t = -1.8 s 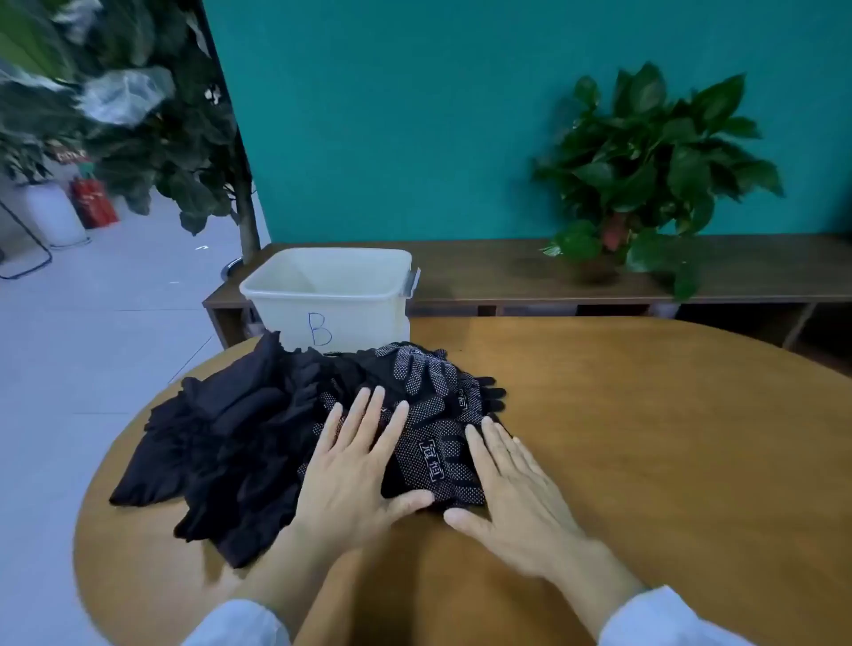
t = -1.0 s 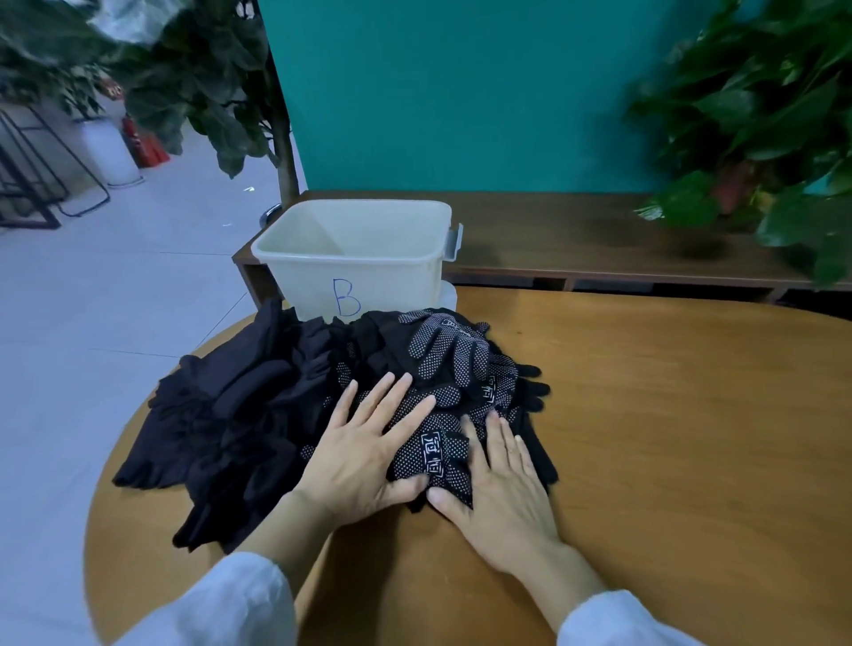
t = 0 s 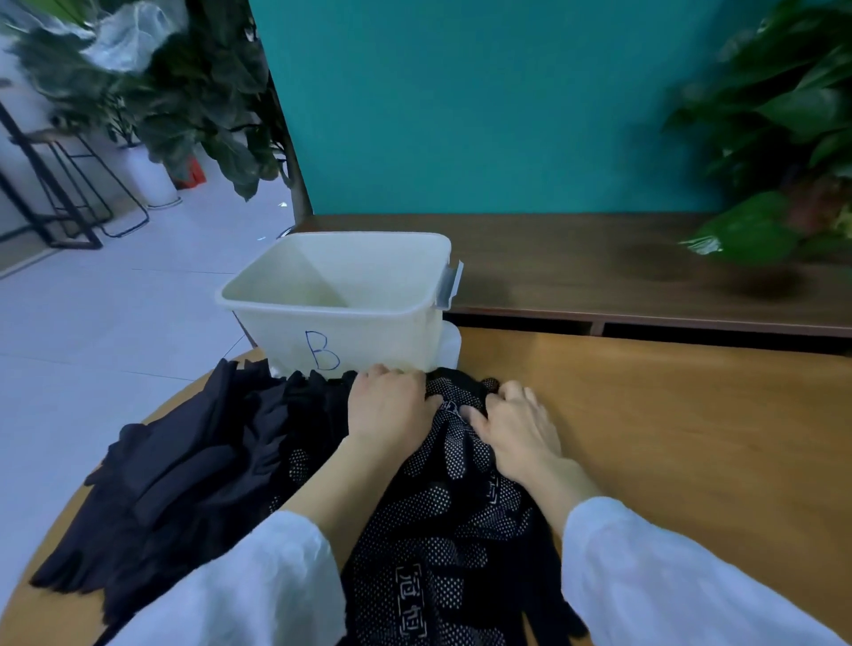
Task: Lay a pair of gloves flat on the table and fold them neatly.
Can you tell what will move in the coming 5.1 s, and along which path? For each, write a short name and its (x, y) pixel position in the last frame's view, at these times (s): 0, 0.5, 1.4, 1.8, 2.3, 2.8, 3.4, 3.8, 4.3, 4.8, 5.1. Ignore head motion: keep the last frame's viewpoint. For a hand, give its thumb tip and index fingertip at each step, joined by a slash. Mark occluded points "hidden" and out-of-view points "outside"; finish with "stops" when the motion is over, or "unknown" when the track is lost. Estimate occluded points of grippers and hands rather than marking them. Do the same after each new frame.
black dotted work glove: (450, 420) (478, 400) outside outside outside outside outside outside outside outside outside
left hand: (437, 387)/(412, 384) (439, 381)/(441, 344) (798, 513)/(749, 510) outside outside (830, 608)/(839, 603) outside outside outside/(801, 626) outside/(423, 585) (328, 605)/(301, 543)
right hand: (463, 402)/(487, 407) (511, 360)/(510, 346) outside outside outside outside outside outside outside outside/(582, 631) (353, 617)/(357, 606)

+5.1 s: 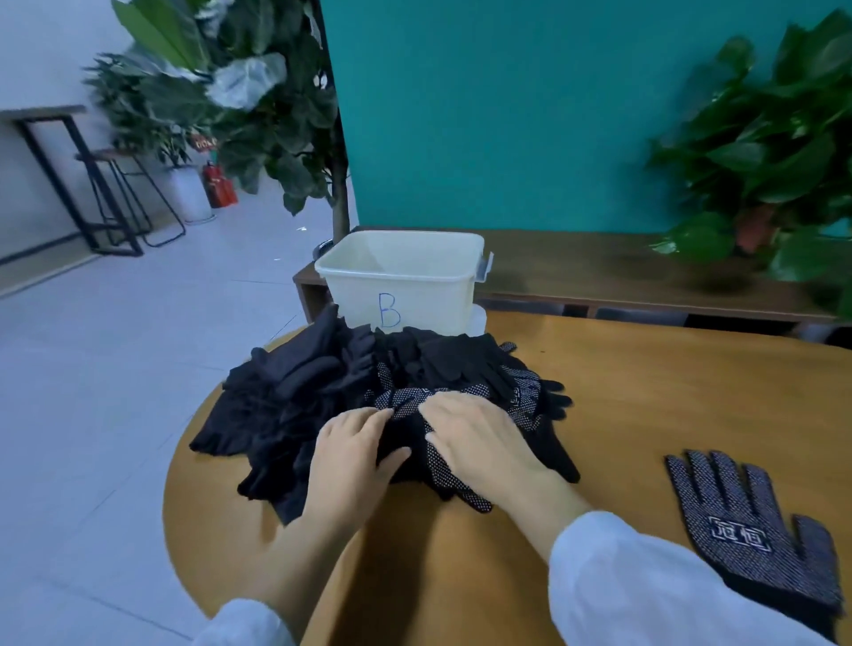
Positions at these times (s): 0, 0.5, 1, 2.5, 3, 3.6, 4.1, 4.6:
black dotted work glove: (423, 442) (407, 440) (512, 418) (746, 387) (767, 443) (745, 543) (774, 427) (765, 410)
left hand: (405, 454)/(385, 418) (401, 449)/(392, 434) (512, 396)/(487, 426) (730, 357)/(729, 368) (740, 423)/(722, 426) (714, 594)/(747, 576) (766, 398)/(739, 406) (751, 395)/(725, 406)
right hand: (431, 441)/(434, 433) (422, 423)/(414, 422) (538, 380)/(560, 385) (782, 356)/(778, 377) (809, 425)/(833, 453) outside/(780, 592) (815, 411)/(801, 399) (800, 405)/(794, 396)

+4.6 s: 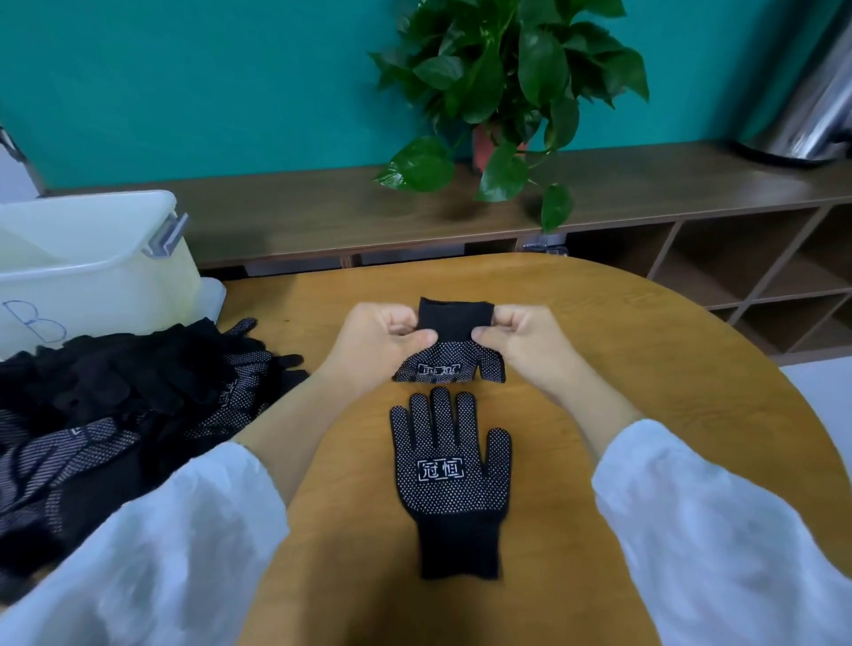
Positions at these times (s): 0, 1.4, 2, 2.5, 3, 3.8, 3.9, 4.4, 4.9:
black dotted work glove: (451, 482) hidden hidden hidden hidden (440, 429) (441, 430) (433, 434) (436, 370)
black dotted work glove: (450, 346) (448, 470) (446, 469) (450, 473) (448, 462) (426, 409) (426, 408) (430, 410) (434, 353)
left hand: (434, 337)/(412, 354) (414, 531)/(441, 528) (444, 474)/(427, 403) (438, 560)/(427, 451) (431, 557)/(439, 518) (416, 446)/(406, 425) (413, 448)/(403, 429) (434, 497)/(433, 427) (433, 407)/(431, 358)
right hand: (473, 335)/(462, 330) (504, 526)/(471, 508) (451, 467)/(458, 402) (474, 517)/(472, 442) (458, 571)/(455, 498) (449, 448)/(475, 439) (449, 458)/(475, 442) (428, 493)/(433, 424) (446, 405)/(440, 352)

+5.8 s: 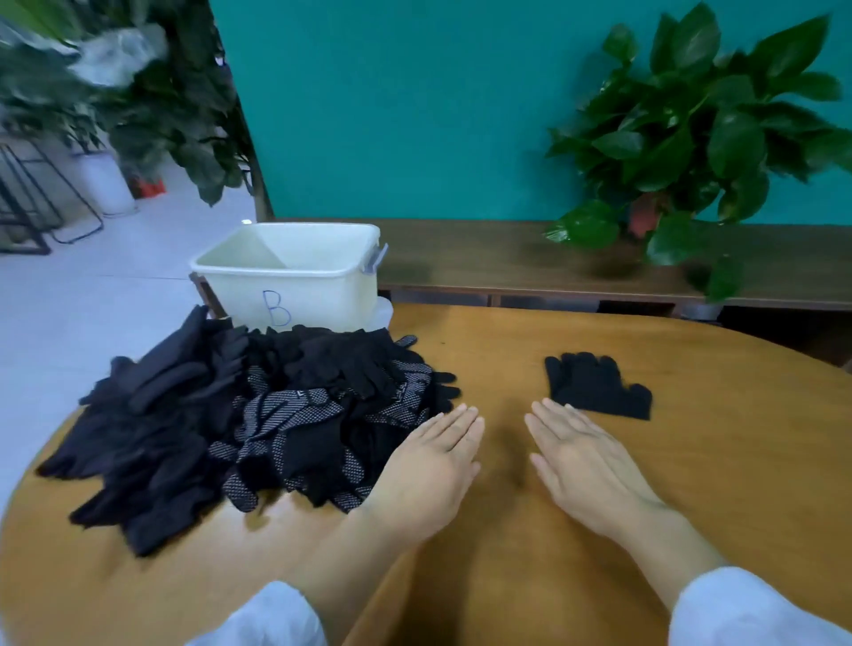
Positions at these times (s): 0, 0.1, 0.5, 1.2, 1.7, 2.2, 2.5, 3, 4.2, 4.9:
black dotted work glove: (353, 360) (353, 360) (353, 360) (340, 359) (348, 374) (335, 353) (325, 302) (384, 321) (509, 377) (563, 524)
left hand: (474, 468)/(475, 441) (423, 468)/(426, 441) (312, 347)/(311, 328) (315, 345)/(312, 350) (333, 362)/(314, 335) (314, 331)/(308, 327) (299, 230)/(289, 232) (325, 236)/(306, 236) (475, 309)/(480, 302) (530, 576)/(538, 574)
right hand: (539, 478)/(539, 430) (507, 486)/(508, 436) (395, 374)/(393, 363) (361, 342)/(354, 341) (363, 371)/(360, 359) (341, 327)/(354, 341) (344, 246)/(372, 262) (396, 261)/(419, 289) (530, 303)/(575, 324) (607, 628)/(575, 590)

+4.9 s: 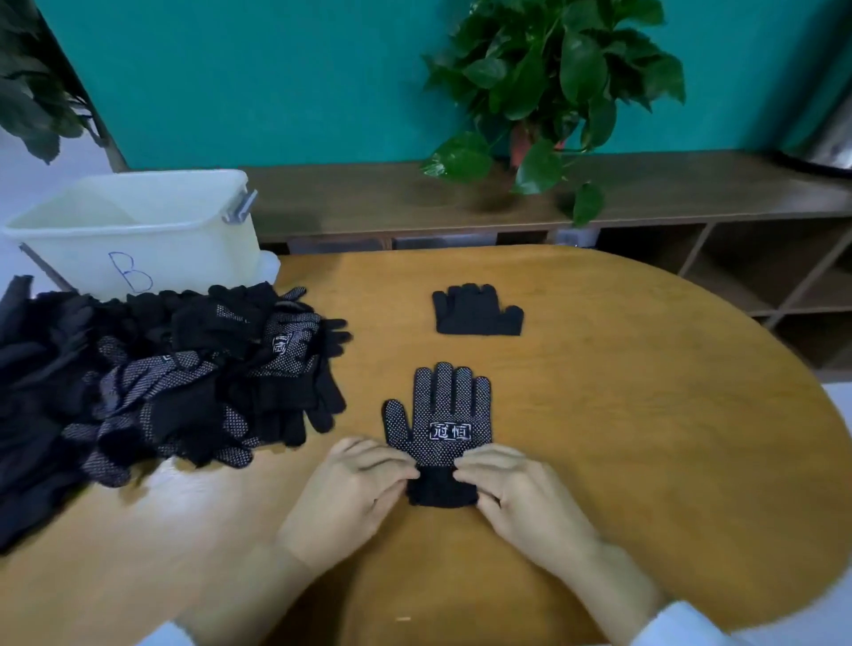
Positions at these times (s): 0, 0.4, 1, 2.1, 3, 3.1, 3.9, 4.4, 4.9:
black dotted work glove: (443, 434) (442, 457) (437, 450) stops
black dotted work glove: (170, 397) (170, 397) (170, 397) (165, 396) (111, 291) (112, 275) (282, 348) (330, 324) (393, 371)
left hand: (409, 482)/(419, 479) (426, 457)/(430, 410) (395, 449)/(389, 388) (135, 403)/(134, 391) (25, 216)/(56, 212) (20, 196)/(51, 196) (230, 275)/(228, 290) (321, 288)/(301, 276) (383, 300)/(380, 315)
right hand: (479, 508)/(452, 485) (455, 442)/(457, 399) (437, 419)/(444, 399) (174, 403)/(194, 386) (93, 212)/(124, 229) (84, 187)/(136, 219) (276, 279)/(317, 289) (295, 258)/(298, 303) (421, 307)/(453, 313)

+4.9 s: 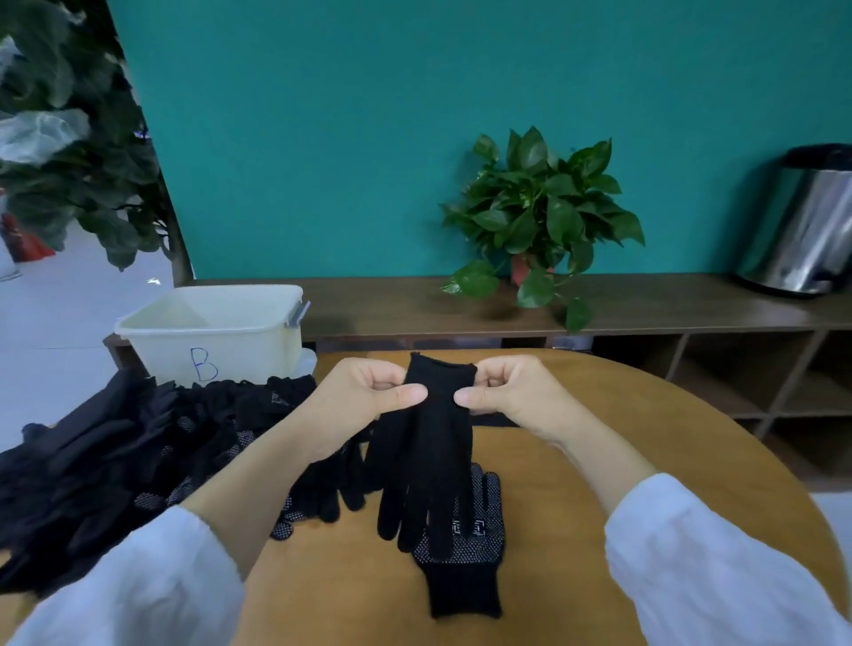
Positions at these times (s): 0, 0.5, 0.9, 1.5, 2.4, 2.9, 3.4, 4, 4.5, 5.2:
black dotted work glove: (426, 450) (537, 398) (560, 490) (565, 541) (558, 535) (599, 503) (599, 503) (599, 503) (599, 503) hidden
black dotted work glove: (277, 405) (277, 405) (277, 405) (277, 405) (277, 405) (277, 405) (277, 405) (277, 405) (262, 380) (325, 426)
left hand: (426, 391)/(421, 403) (529, 371)/(522, 373) (557, 513)/(563, 506) (574, 519)/(564, 475) (575, 534)/(548, 482) (468, 497)/(450, 441) (256, 482)/(261, 470) (233, 406)/(245, 397) (235, 362)/(240, 357) (292, 374)/(257, 393)
right hand: (452, 397)/(475, 402) (569, 365)/(596, 368) (616, 524)/(604, 516) (620, 533)/(609, 504) (598, 539)/(590, 489) (508, 475)/(515, 477) (336, 450)/(337, 437) (258, 449)/(260, 434) (253, 346)/(247, 361) (333, 368)/(349, 387)

